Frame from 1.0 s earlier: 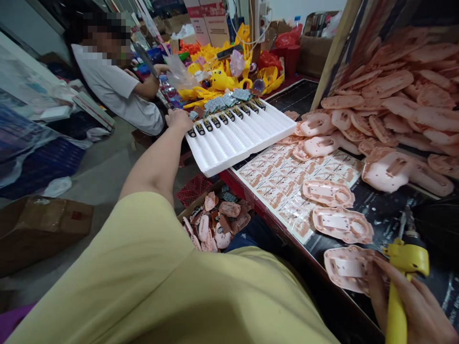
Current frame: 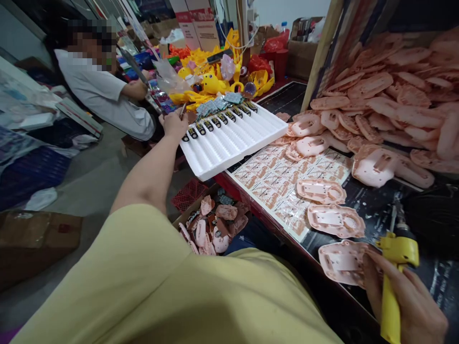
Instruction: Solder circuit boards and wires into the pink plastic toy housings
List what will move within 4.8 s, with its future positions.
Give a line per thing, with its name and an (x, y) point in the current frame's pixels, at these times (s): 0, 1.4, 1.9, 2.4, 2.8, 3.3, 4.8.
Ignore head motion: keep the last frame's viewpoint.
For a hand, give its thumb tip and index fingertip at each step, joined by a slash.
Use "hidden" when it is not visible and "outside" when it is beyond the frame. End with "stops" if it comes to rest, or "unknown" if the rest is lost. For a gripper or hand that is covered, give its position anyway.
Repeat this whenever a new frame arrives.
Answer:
yellow soldering gun: (396, 258) outside outside (418, 309) outside (422, 286) (449, 287)
pink plastic housing: (344, 263) (366, 274) (366, 274) (366, 274) (366, 274) (388, 275) (405, 281)
green circuit board with wires: (183, 112) (391, 282) (405, 283) (367, 261) (326, 246) (316, 241) (354, 256)
left hand: (191, 111)/(190, 108) (374, 251)/(351, 241) (332, 247)/(315, 251) (376, 245)/(354, 234) (343, 248)/(328, 233) (336, 248)/(333, 244) (406, 243)/(375, 233)
right hand: (365, 264)/(373, 247) (375, 298)/(418, 317) (379, 298)/(456, 337) (349, 289)/(372, 301) (372, 301)/(420, 299) (360, 287)/(388, 281) (379, 284)/(405, 278)

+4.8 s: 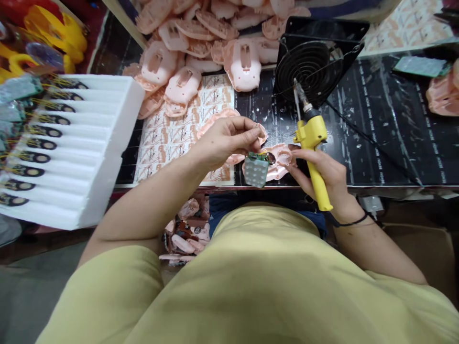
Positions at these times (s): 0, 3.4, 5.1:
yellow soldering gun: (312, 136) hidden (332, 184)
green circuit board with wires: (255, 169) hidden (221, 167)
left hand: (270, 129)/(259, 138) (267, 177)/(262, 170) (265, 159)/(262, 164)

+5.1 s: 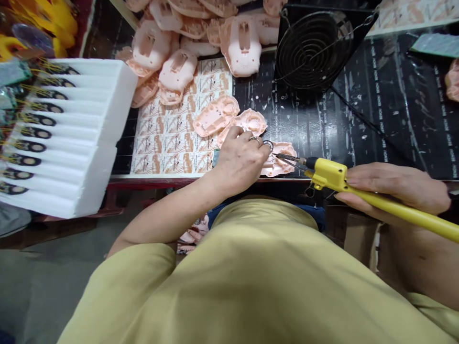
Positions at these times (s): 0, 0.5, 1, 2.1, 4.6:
yellow soldering gun: (331, 176) (348, 161) (366, 146) outside hidden
pink plastic housing: (278, 160) (279, 159) (278, 159) outside hidden
green circuit board with wires: (217, 158) (218, 156) (217, 157) (392, 120) hidden
pink plastic housing: (247, 124) (247, 124) (247, 124) (243, 132) hidden
pink plastic housing: (216, 116) (216, 116) (216, 116) (218, 113) (231, 126)
left hand: (262, 150)/(259, 155) (261, 151)/(259, 157) (261, 150)/(258, 158) (225, 143)/(226, 134) outside

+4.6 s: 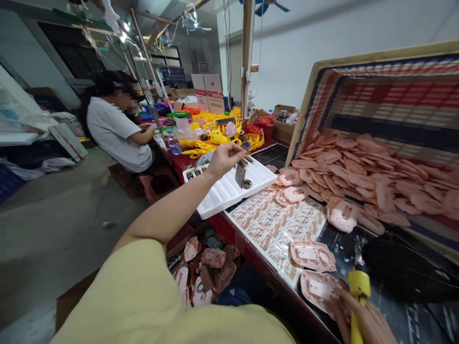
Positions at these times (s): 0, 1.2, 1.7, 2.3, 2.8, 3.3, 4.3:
yellow soldering gun: hidden (373, 300) (379, 302) outside outside outside outside
pink plastic housing: hidden (330, 297) (328, 284) (331, 288) (333, 288) stops
green circuit board with wires: (240, 173) (291, 252) (291, 258) hidden hidden hidden hidden
left hand: (251, 153)/(242, 154) (320, 240)/(310, 240) (321, 261)/(318, 258) (319, 276)/(317, 276) (321, 279)/(319, 279) (323, 279)/(318, 278) (323, 275)/(316, 275)

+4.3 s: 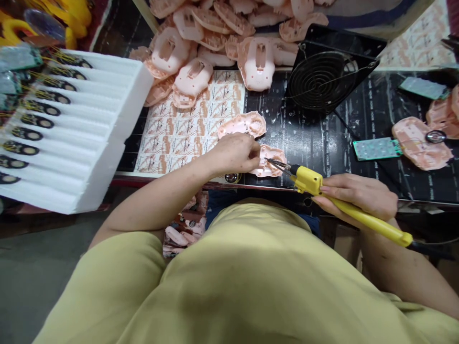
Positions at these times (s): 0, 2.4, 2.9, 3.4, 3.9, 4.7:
yellow soldering gun: (308, 182) hidden (298, 124) (301, 128) (302, 130) (308, 131)
pink plastic housing: (267, 161) (255, 160) stops
green circuit board with wires: hidden (42, 109) (269, 165) (273, 165) (276, 168) (276, 164)
left hand: (254, 159)/(252, 161) outside/(20, 129) (225, 148)/(237, 141) (246, 150)/(249, 136) (259, 182)/(265, 151) (243, 158)/(249, 149)

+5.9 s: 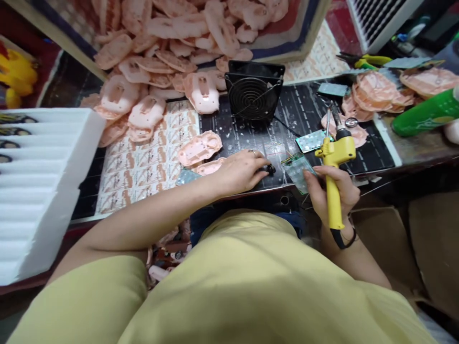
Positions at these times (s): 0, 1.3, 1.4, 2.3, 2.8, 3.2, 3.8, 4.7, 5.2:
yellow soldering gun: (337, 154) (324, 179) (319, 178) (314, 188) (311, 194) (306, 192) (301, 178) (293, 158) (290, 159)
green circuit board with wires: (301, 173) (295, 189) (291, 189) (257, 199) (258, 200) (257, 200) (258, 200) (262, 191) (259, 193)
small round speaker: (270, 169) (280, 162) (278, 162) (268, 163) (268, 163) (268, 163) (268, 163) (268, 163) hidden
left hand: (266, 174)/(269, 167) (297, 164)/(288, 164) (299, 164)/(290, 168) (263, 172)/(261, 174) (261, 173)/(259, 176) (262, 173)/(260, 176) (261, 173)/(260, 175) (258, 170)/(260, 161) (271, 167)/(274, 168)
right hand: (303, 176)/(311, 170) (298, 193)/(305, 191) (293, 196)/(301, 193) unknown

